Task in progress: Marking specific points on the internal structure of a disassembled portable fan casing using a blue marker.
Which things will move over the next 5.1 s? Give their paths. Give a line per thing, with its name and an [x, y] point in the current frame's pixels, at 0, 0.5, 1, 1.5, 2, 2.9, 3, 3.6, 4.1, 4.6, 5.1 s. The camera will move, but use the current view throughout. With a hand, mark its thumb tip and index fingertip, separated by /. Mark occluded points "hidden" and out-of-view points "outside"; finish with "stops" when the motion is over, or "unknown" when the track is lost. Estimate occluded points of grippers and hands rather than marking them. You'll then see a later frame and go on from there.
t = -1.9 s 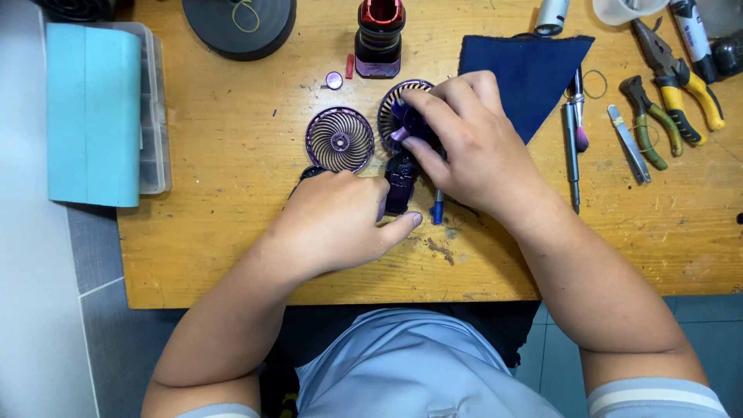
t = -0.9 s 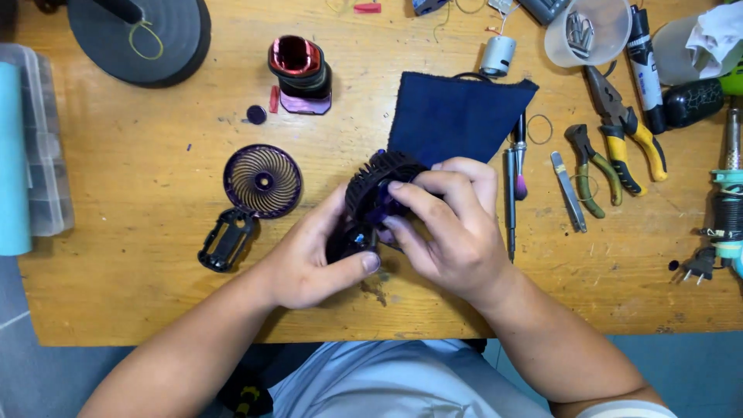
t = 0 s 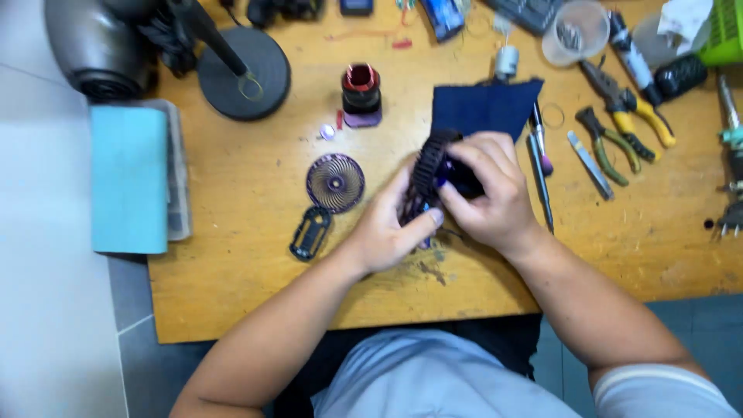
dark purple portable fan casing with handle: [425, 180] [415, 190] [411, 200] [368, 170] [372, 163] [385, 171] [383, 169] [379, 166] [388, 172] [404, 172] [409, 175]
purple fan propeller: [453, 174] [433, 181] [426, 192] [451, 162] [459, 141] stops
blue and grey marker: [422, 231] [422, 231] [422, 231] [422, 231] [417, 194] [447, 159] [446, 151] [461, 135] [476, 139] [509, 188] [471, 204]
blue marker cap: hidden hidden hidden [420, 156] [423, 154] hidden hidden hidden [447, 182] [436, 190] [436, 190]
left hand: [440, 211]/[436, 151] [407, 167]/[423, 141] [415, 181]/[426, 160] [334, 153]/[394, 159] [328, 149]/[396, 163] [349, 153]/[405, 167] [347, 151]/[404, 161] [341, 149]/[402, 157] [352, 150]/[410, 168] [366, 150]/[422, 168] [374, 158]/[421, 172]
right hand: [441, 176]/[450, 151] [426, 182]/[428, 154] [423, 195]/[420, 169] [457, 169]/[442, 137] [420, 200]/[412, 199] [450, 170]/[433, 170] [446, 157]/[432, 159] [459, 144]/[448, 151] [468, 147]/[464, 140] [487, 184]/[491, 174] [446, 208]/[448, 193]

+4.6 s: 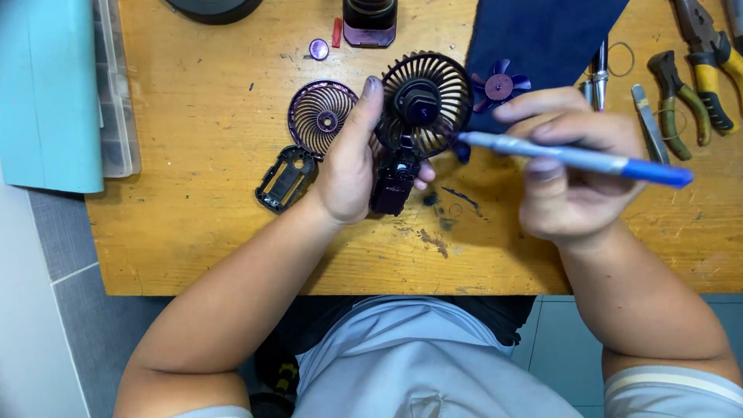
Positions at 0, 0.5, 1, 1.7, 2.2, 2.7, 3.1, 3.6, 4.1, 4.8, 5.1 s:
dark purple portable fan casing with handle: [418, 121] [425, 126] [425, 125] [424, 125] [429, 123] [440, 121] [441, 117] [441, 117] [443, 119] stops
blue and grey marker: [571, 158] [508, 176] [496, 176] [489, 179] [498, 176] [512, 162] [528, 156] [515, 160] [521, 166] [523, 170] [527, 167]
left hand: [371, 84]/[442, 118] [381, 96]/[439, 123] [382, 93]/[444, 129] [384, 92]/[436, 127] [396, 101]/[430, 96] [401, 89]/[441, 132] [416, 173]/[432, 123] [411, 174]/[436, 112] [428, 174]/[438, 90] [415, 173]/[436, 75] [414, 174]/[438, 78]
right hand: [535, 149]/[542, 135] [472, 176]/[476, 155] [458, 174]/[464, 154] [453, 181]/[457, 160] [459, 180]/[463, 158] [475, 159]/[479, 146] [487, 150]/[491, 140] [474, 160]/[479, 143] [479, 167]/[482, 149] stops

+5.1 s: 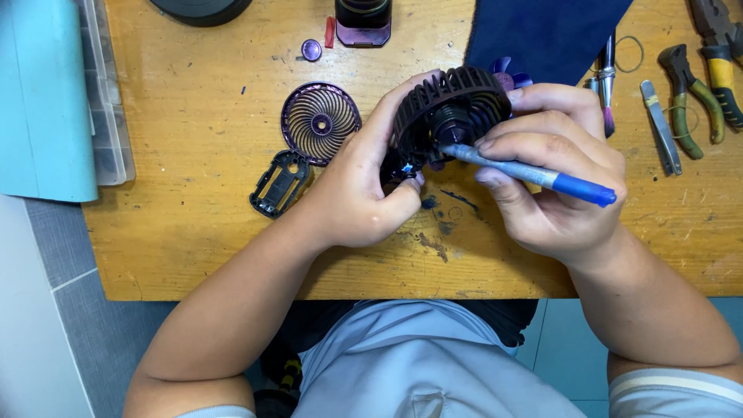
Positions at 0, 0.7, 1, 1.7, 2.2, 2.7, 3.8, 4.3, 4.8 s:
blue and grey marker: [528, 173] [528, 174] [529, 176] [527, 179] [530, 181] [537, 180] stops
right hand: [480, 175]/[485, 152] [483, 177]/[486, 156] [479, 175]/[486, 157] [479, 177]/[485, 158] [482, 180]/[488, 161] [487, 178]/[494, 159] stops

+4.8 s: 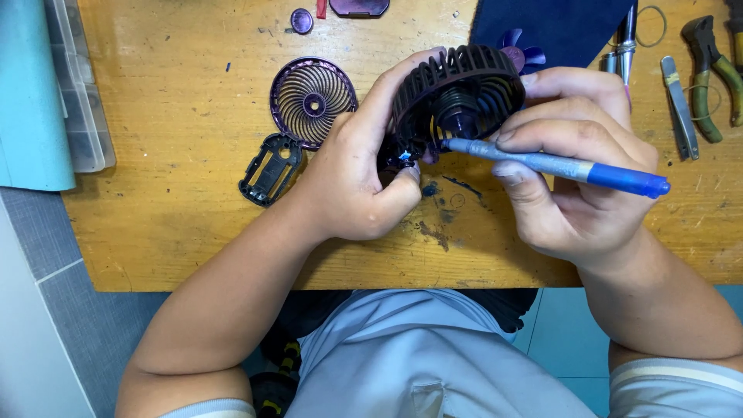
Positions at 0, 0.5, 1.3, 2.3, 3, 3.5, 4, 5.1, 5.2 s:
blue and grey marker: [555, 165] [547, 165] [544, 163] [545, 161] [545, 151] [540, 154] [527, 166] [540, 151] [538, 151]
left hand: [404, 166]/[439, 56] [409, 168]/[437, 53] [410, 164]/[437, 53] [410, 166]/[429, 41] [414, 166]/[424, 32] [416, 167]/[418, 34] [417, 161]/[413, 29] [423, 156]/[412, 48] [426, 154]/[417, 51]
right hand: [503, 164]/[507, 142] [492, 164]/[501, 141] [491, 160]/[498, 139] [494, 161]/[496, 138] [494, 151]/[500, 128] [492, 153]/[496, 125] [484, 156]/[486, 136] [501, 149]/[496, 134] [498, 152]/[495, 132]

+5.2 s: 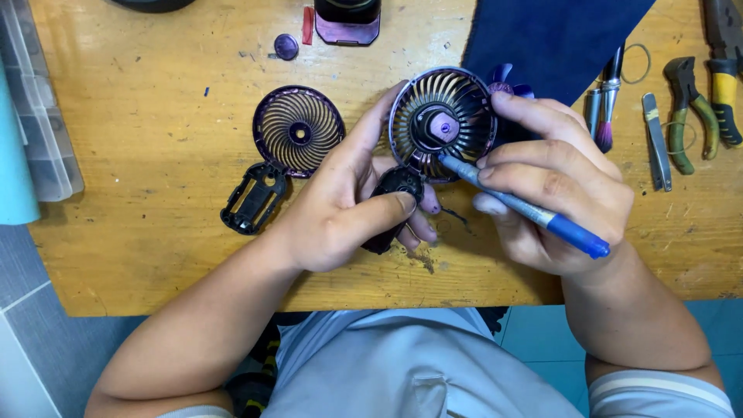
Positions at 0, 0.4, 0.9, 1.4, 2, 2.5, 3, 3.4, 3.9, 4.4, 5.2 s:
dark purple portable fan casing with handle: [434, 136] [440, 140] [432, 142] [435, 147] [435, 148] [438, 149] stops
blue and grey marker: [524, 204] [542, 207] [527, 214] [539, 216] [535, 213] [533, 216] [531, 219] [530, 220] [545, 223] [545, 219] [549, 212]
left hand: [414, 196]/[406, 85] [419, 203]/[405, 81] [407, 209]/[393, 80] [411, 215]/[402, 85] [404, 211]/[406, 81] [399, 207]/[415, 85] [395, 209]/[415, 84] [390, 208]/[418, 86] [388, 211]/[419, 96] [391, 209]/[418, 94] [385, 209]/[423, 102]
right hand: [485, 203]/[483, 178] [497, 205]/[494, 176] [483, 213]/[483, 184] [490, 211]/[493, 186] [485, 209]/[486, 186] [485, 212]/[487, 185] [480, 211]/[483, 185] [480, 216]/[481, 191] [488, 220]/[491, 197] [492, 218]/[495, 195] [500, 216]/[505, 190]

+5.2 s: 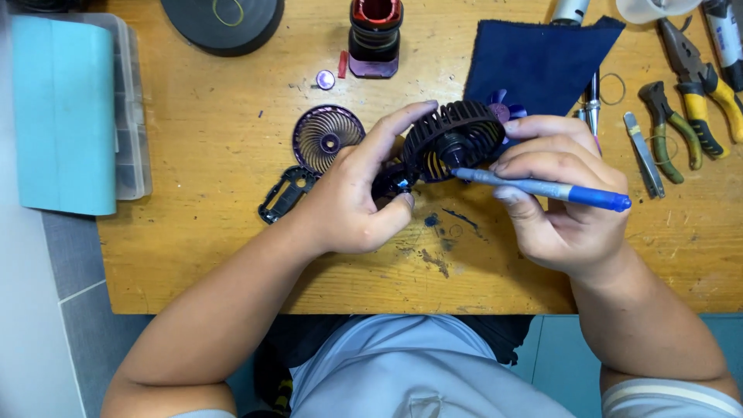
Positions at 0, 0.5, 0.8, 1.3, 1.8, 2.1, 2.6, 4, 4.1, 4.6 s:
blue and grey marker: [540, 188] [532, 195] [541, 194] [530, 198] [528, 193] [529, 192] [524, 194] [520, 197] [523, 196] [527, 197]
left hand: [403, 198]/[432, 106] [398, 195]/[429, 103] [402, 195]/[430, 104] [406, 196]/[429, 105] [404, 196]/[427, 105] [405, 196]/[426, 104] [407, 192]/[423, 95] stops
right hand: [499, 192]/[503, 175] [491, 198]/[493, 182] [497, 196]/[499, 180] [490, 196]/[491, 181] [486, 193]/[488, 176] [484, 192]/[489, 173] [484, 192]/[485, 173] [479, 194]/[483, 177] [484, 193]/[488, 176] [487, 194]/[488, 178]

